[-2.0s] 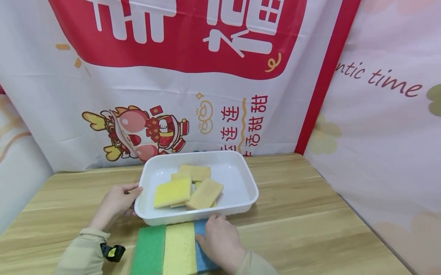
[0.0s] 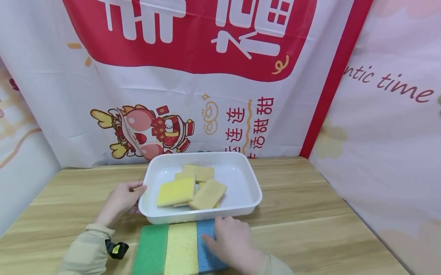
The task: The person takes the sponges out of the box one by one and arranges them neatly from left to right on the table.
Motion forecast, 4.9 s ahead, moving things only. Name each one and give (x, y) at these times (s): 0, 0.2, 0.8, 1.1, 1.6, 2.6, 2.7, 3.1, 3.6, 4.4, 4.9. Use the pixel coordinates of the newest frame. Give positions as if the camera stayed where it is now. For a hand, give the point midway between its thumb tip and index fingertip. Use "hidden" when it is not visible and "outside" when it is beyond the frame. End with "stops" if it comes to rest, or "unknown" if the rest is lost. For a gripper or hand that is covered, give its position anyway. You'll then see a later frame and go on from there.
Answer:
right hand: (208, 235) (212, 224) (213, 185) (204, 184) (197, 185) (202, 197) (202, 200) stops

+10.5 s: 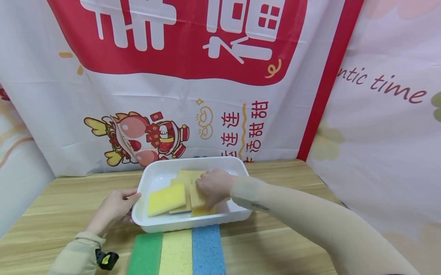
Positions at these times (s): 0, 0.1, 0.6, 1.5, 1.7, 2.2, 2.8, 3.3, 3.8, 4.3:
tan sponge: (200, 196) (201, 194) (205, 186) (219, 184) (221, 184) (223, 183) (225, 186) (226, 192) (233, 205) (238, 209)
right hand: (202, 199) (202, 196) (205, 191) (210, 180) (211, 177) (213, 177) (216, 176) (217, 181) (224, 189) (230, 193)

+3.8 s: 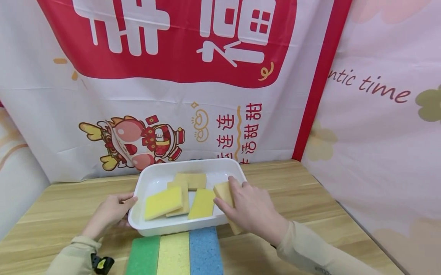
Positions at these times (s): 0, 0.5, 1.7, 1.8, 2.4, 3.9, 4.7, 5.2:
tan sponge: (229, 205) (234, 209) (233, 243) (234, 244) (230, 246) stops
right hand: (220, 190) (225, 193) (224, 228) (224, 227) (222, 233) stops

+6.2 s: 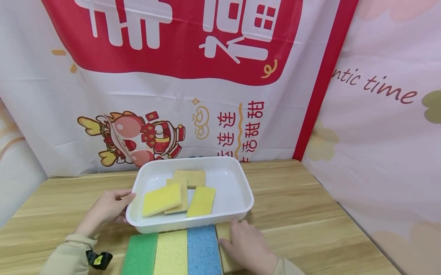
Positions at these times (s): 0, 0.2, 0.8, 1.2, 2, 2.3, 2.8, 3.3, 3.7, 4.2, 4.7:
right hand: (223, 235) (222, 236) (223, 234) (222, 234) (222, 235) (222, 234) (222, 234) (222, 235) (223, 235) (218, 240) (218, 224)

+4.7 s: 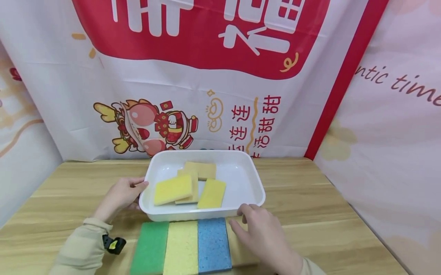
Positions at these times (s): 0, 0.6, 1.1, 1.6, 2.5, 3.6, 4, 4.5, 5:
right hand: (231, 218) (226, 177) (212, 176) (200, 185) (197, 190) (202, 197) (204, 200) (201, 198) (198, 190)

